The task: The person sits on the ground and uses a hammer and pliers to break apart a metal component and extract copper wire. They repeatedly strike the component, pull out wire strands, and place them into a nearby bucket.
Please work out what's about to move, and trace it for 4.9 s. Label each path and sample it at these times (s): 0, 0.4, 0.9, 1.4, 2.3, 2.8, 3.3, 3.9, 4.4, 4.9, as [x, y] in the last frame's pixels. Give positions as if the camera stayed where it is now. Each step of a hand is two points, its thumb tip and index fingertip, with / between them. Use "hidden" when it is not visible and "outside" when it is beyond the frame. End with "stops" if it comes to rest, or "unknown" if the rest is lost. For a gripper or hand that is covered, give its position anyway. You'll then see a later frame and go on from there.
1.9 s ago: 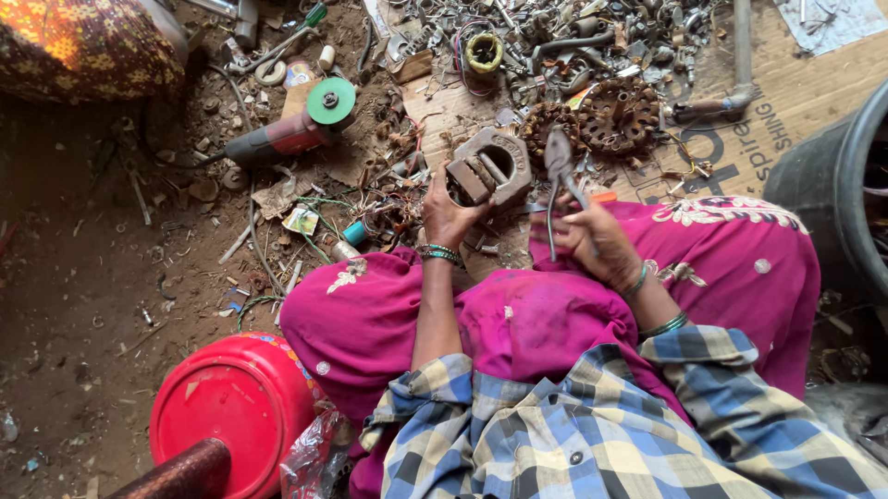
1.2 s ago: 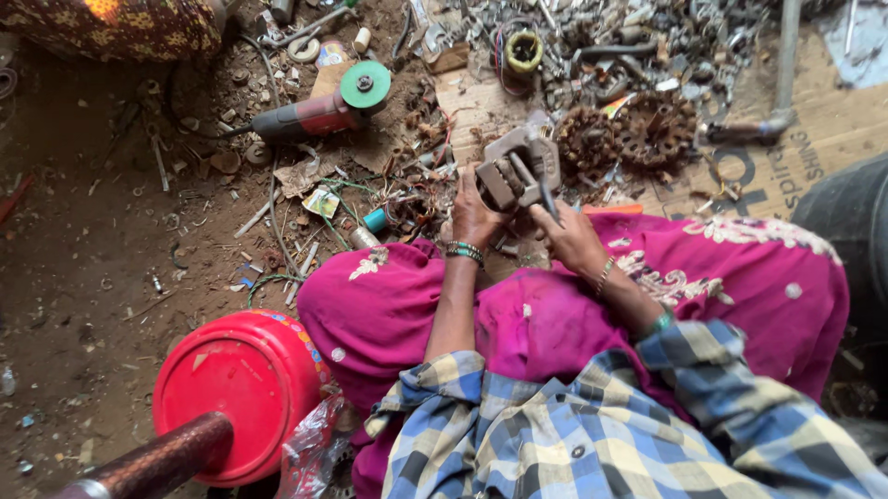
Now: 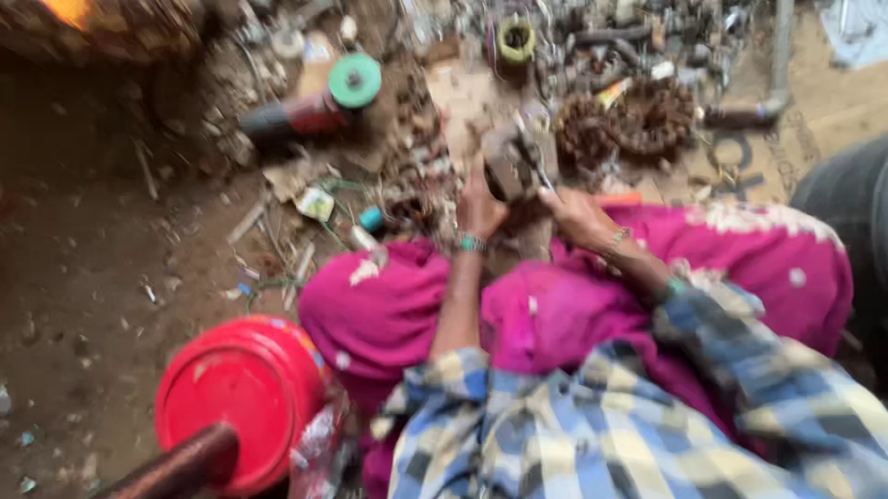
steel pliers: [534, 159] [856, 200] [856, 132] [746, 124] [547, 169] [521, 185] [569, 128] [576, 138] [535, 167] [517, 175]
small metal motor core with copper winding: [508, 169] [505, 171] [503, 173] [503, 176] [484, 173] [472, 171] [484, 174] [491, 170] [494, 191] [490, 177]
left hand: [506, 187]/[470, 142] [521, 192]/[477, 149] [523, 194]/[479, 152] [517, 199]/[476, 156] [501, 186]/[469, 163] [489, 177]/[450, 145] [506, 197]/[460, 151] [498, 196]/[465, 159] stops
right hand: [534, 187]/[535, 187] [617, 161]/[600, 168] [702, 144]/[662, 136] [703, 142]/[657, 135] [555, 217]/[552, 209] [538, 231]/[529, 214] [598, 185]/[567, 177] [570, 184]/[563, 170] [546, 182]/[553, 199] [569, 191]/[564, 187]

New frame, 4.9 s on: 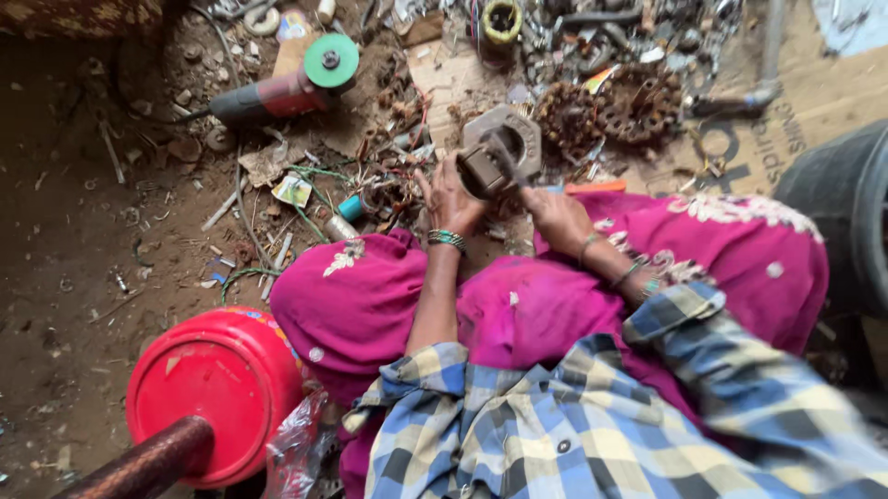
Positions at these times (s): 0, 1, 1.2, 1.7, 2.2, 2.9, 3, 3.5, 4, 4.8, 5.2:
steel pliers: [511, 168] [527, 154] [513, 164] [518, 172] [516, 160] [690, 99] [853, 257] [669, 80] [572, 89] [858, 102] [575, 102]
small metal motor core with copper winding: [484, 169] [484, 163] [473, 164] [481, 174] [482, 171] [481, 159] [466, 186] [491, 166] [486, 159] [490, 161] [488, 154]
left hand: [488, 184]/[458, 150] [503, 182]/[480, 163] [490, 170]/[441, 152] [511, 200]/[453, 148] [513, 192]/[434, 145] [507, 186]/[453, 143] [505, 180]/[452, 133] [512, 189]/[464, 147] [511, 190]/[458, 148] stops
right hand: [564, 184]/[559, 180] [550, 191]/[546, 212] [537, 195]/[544, 221] [539, 190]/[541, 226] [532, 207]/[531, 204] [596, 146]/[567, 163] [616, 121]/[591, 135] [664, 130]/[604, 135] [601, 145]/[573, 179] [689, 106]/[639, 137] [602, 161]/[565, 192]

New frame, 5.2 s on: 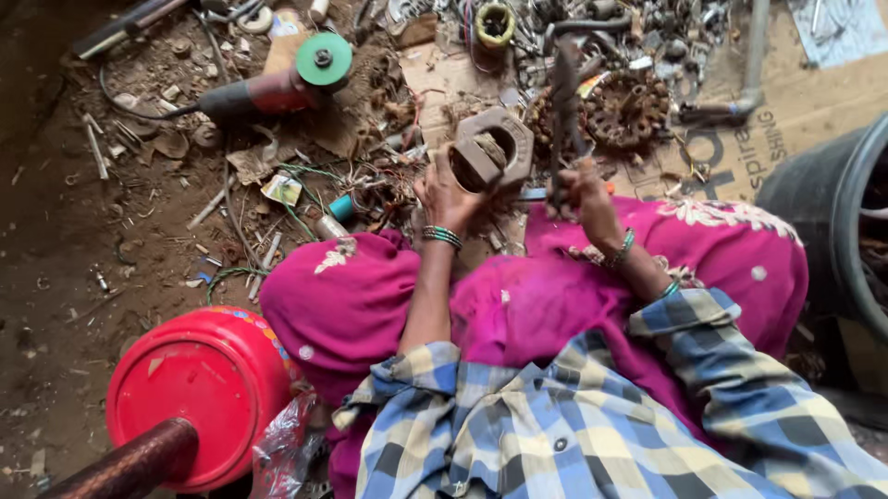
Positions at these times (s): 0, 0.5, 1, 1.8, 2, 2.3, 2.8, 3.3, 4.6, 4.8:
steel pliers: [565, 111] [579, 123] [869, 46] [722, 146] [555, 136] [844, 155] [818, 195] [541, 170] [486, 151] [486, 148]
small metal motor core with copper winding: [477, 158] [481, 162] [469, 145] [473, 148] [467, 152] [469, 146] [473, 144] [465, 149] [457, 143] [452, 141]
left hand: [496, 193]/[447, 148] [501, 184]/[454, 137] [488, 177]/[454, 118] [489, 179]/[452, 122] [486, 175]/[446, 122] [487, 174]/[450, 118] [486, 176]/[448, 117] [479, 175]/[438, 123] [459, 143]/[445, 122] [470, 151]/[433, 113]
right hand: [589, 169]/[552, 198] [589, 182]/[545, 194] [841, 119]/[800, 31] [551, 168]/[544, 176] [542, 161]/[538, 176] [578, 157]/[570, 172] [608, 191]/[602, 162] [533, 223]/[528, 221] [506, 175]/[505, 184] [501, 179]/[505, 194]

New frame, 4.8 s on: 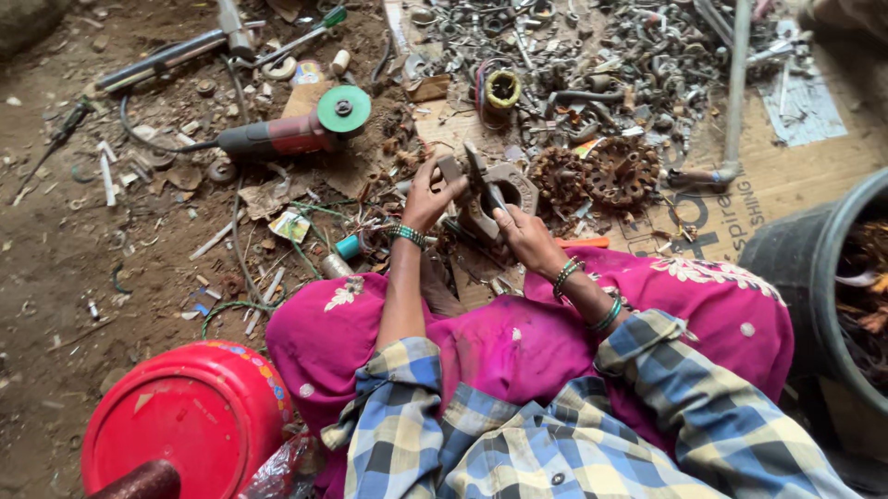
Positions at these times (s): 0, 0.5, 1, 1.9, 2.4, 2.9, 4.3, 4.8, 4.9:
steel pliers: [486, 184] [634, 105] [502, 152] [768, 187] [738, 176] [710, 166] [518, 204] stops
small metal motor core with copper winding: [452, 176] [459, 190] [455, 188] [469, 191] [474, 193] [471, 197] [484, 180] [481, 183] [477, 185]
left hand: [470, 186]/[435, 150] [482, 217]/[437, 162] [474, 211]/[426, 156] [471, 216]/[444, 172] [482, 223]/[452, 172] [484, 217]/[449, 166] [490, 166]/[481, 145] [489, 216]/[463, 154] [488, 211]/[454, 157]
right hand: [500, 213]/[501, 228] [628, 171]/[585, 158] [534, 188]/[512, 203] [577, 183]/[560, 192] [645, 163]/[606, 170] [642, 170]/[622, 167] [526, 246]/[524, 217] [521, 247]/[516, 246] [520, 234]/[520, 243]

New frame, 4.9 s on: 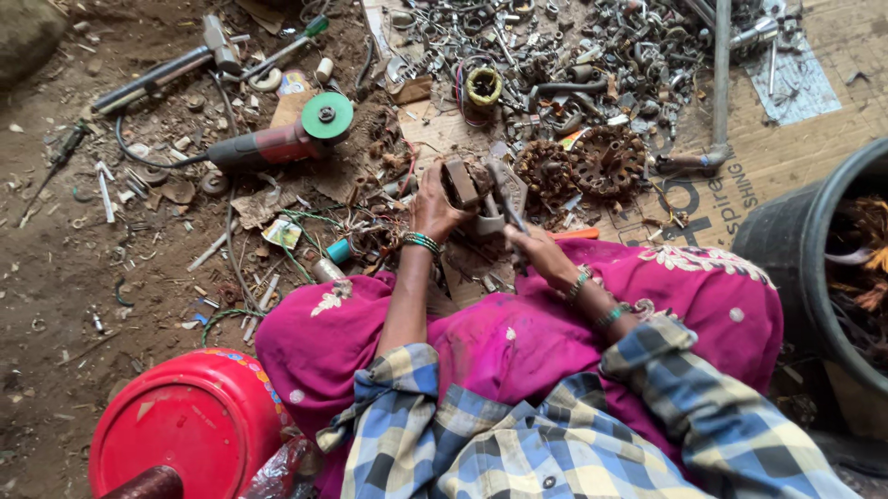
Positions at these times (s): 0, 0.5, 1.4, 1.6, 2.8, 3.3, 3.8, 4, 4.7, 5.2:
steel pliers: [506, 205] [501, 196] [578, 98] [759, 180] [540, 149] [489, 195] [709, 142] [513, 181] [520, 145] [473, 188]
small metal motor core with copper winding: [463, 183] [463, 181] [462, 178] [466, 184] [462, 185] [456, 188] [458, 185] [464, 194] [438, 168] [444, 171]
left hand: [476, 209]/[439, 157] [482, 211]/[444, 160] [478, 213]/[444, 160] [482, 212]/[445, 159] [470, 212]/[445, 159] [472, 215]/[434, 166] [472, 210]/[434, 167] [463, 215]/[437, 160] [458, 198]/[418, 165] [457, 178]/[425, 142]
right hand: [510, 230]/[510, 239] [510, 206]/[516, 215] [579, 165]/[575, 152] [565, 181]/[555, 184] [533, 198]/[523, 209] [532, 203]/[525, 205] [545, 190]/[534, 186] [524, 194]/[517, 206] [527, 206]/[523, 216] [496, 212]/[489, 235]

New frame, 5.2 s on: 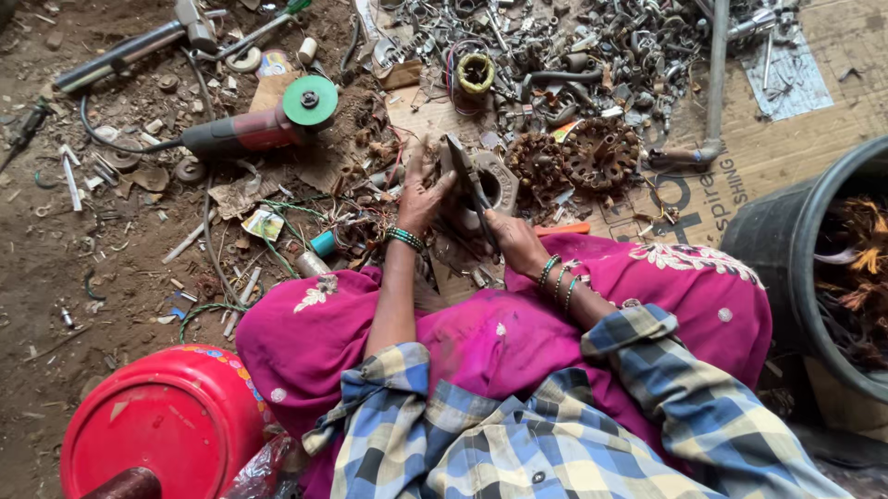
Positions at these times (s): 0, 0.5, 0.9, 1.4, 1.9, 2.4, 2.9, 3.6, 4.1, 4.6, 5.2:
steel pliers: [470, 187] [482, 186] [819, 146] [596, 63] [522, 126] [521, 178] [490, 187] [500, 205] [499, 201] [499, 201] [481, 193]
small metal motor core with copper winding: [441, 169] [458, 172] [454, 174] [446, 175] [462, 179] [461, 189] [459, 185] [460, 183] [451, 199] stops
left hand: [454, 177]/[423, 140] [464, 213]/[446, 139] [475, 208]/[431, 147] [469, 207]/[414, 142] [468, 210]/[436, 154] [462, 211]/[439, 152] [470, 206]/[441, 159] [475, 212]/[437, 161] [471, 222]/[434, 176] [472, 224]/[433, 181] [450, 225]/[421, 176]
right hand: [493, 212]/[486, 235] [504, 201]/[497, 239] [736, 218]/[642, 151] [583, 155]/[561, 137] [535, 166]/[515, 200] [523, 193]/[510, 218] [507, 222]/[499, 201] [514, 228]/[500, 217] [511, 212]/[500, 233] [519, 214]/[512, 221] [492, 205]/[491, 206]

